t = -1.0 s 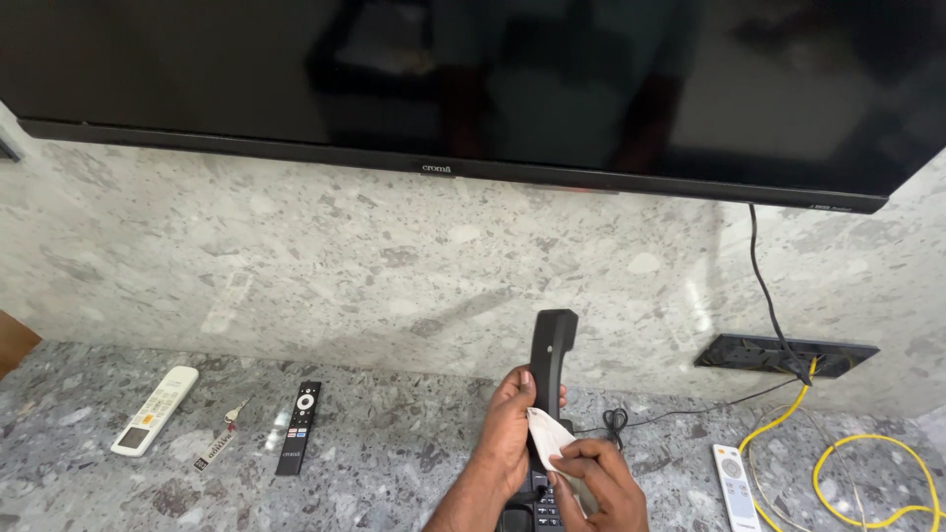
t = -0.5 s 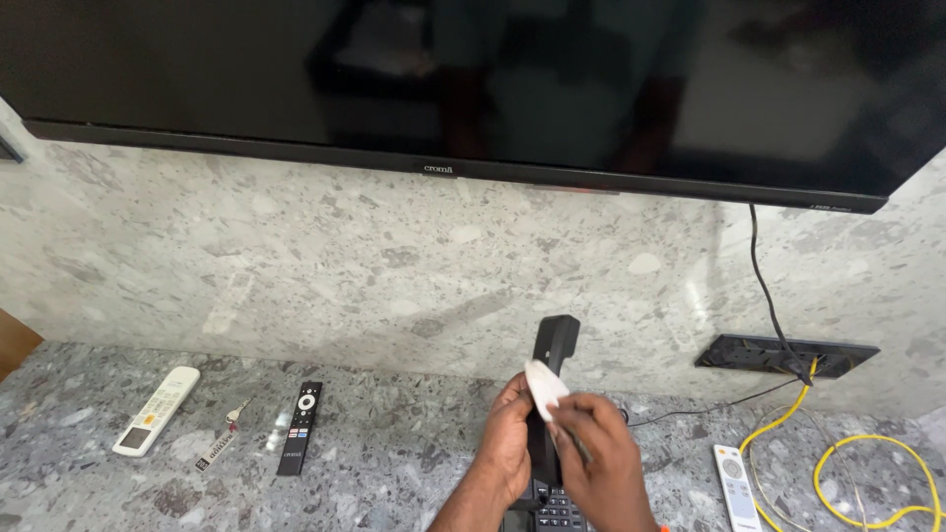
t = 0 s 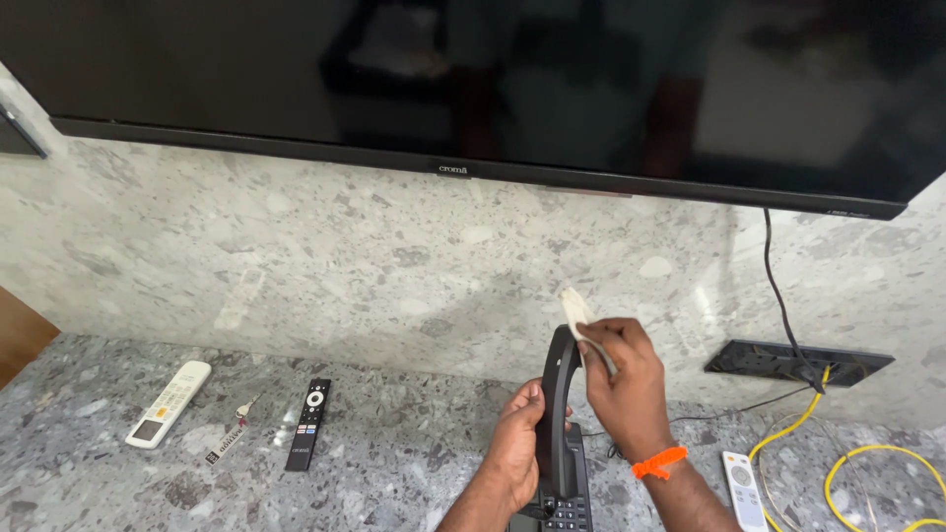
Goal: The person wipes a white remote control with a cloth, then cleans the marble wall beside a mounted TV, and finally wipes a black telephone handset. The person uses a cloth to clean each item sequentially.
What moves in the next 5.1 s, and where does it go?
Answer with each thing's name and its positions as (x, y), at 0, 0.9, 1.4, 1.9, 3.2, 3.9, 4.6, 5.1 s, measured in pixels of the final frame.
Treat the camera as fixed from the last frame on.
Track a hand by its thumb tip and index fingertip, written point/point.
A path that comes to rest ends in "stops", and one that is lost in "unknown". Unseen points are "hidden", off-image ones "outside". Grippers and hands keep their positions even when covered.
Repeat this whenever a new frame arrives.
black telephone handset: (554, 411) (548, 390) (555, 409) (543, 398) (544, 398) (547, 386) (552, 412) (553, 409)
small white cloth: (578, 315) (554, 442) (577, 308) (551, 403) (561, 322) (553, 425) (568, 311) (577, 315)
right hand: (587, 345)/(582, 326) (571, 482)/(565, 465) (589, 339)/(585, 321) (564, 444)/(558, 429) (574, 353)/(566, 340) (573, 468)/(564, 446) (579, 343)/(573, 327) (587, 347)/(585, 333)

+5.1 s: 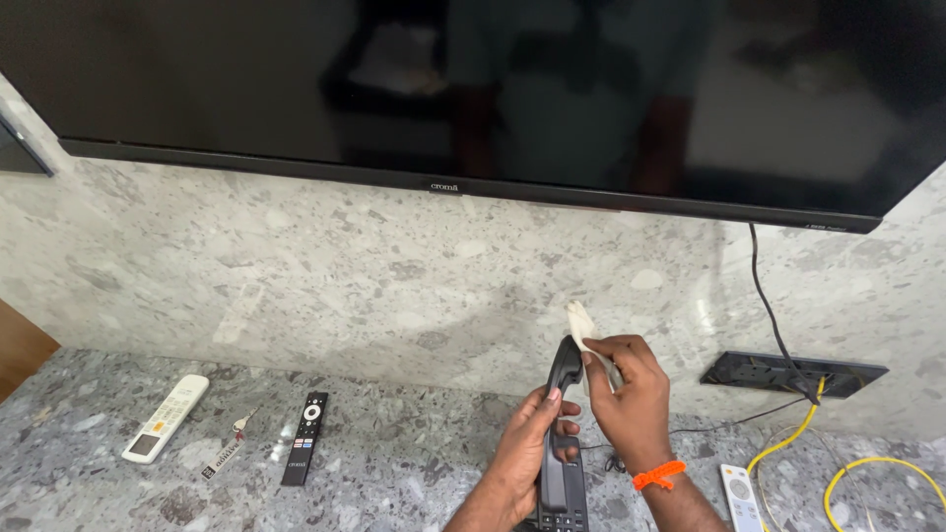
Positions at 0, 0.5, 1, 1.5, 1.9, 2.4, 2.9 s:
small white cloth: (581, 325) (570, 338) (586, 325) (572, 333) (554, 334) (564, 366) (537, 366)
left hand: (555, 394)/(567, 392) (540, 385)/(569, 390) (540, 385)/(574, 388) (530, 376)/(565, 380) (541, 383)/(572, 383) (534, 378)/(567, 384) (532, 389)/(560, 380)
right hand: (590, 357)/(589, 343) (574, 370)/(569, 356) (595, 359)/(592, 346) (580, 371)/(571, 352) (571, 374)/(558, 353) (584, 402)/(570, 375) (552, 402)/(539, 380)

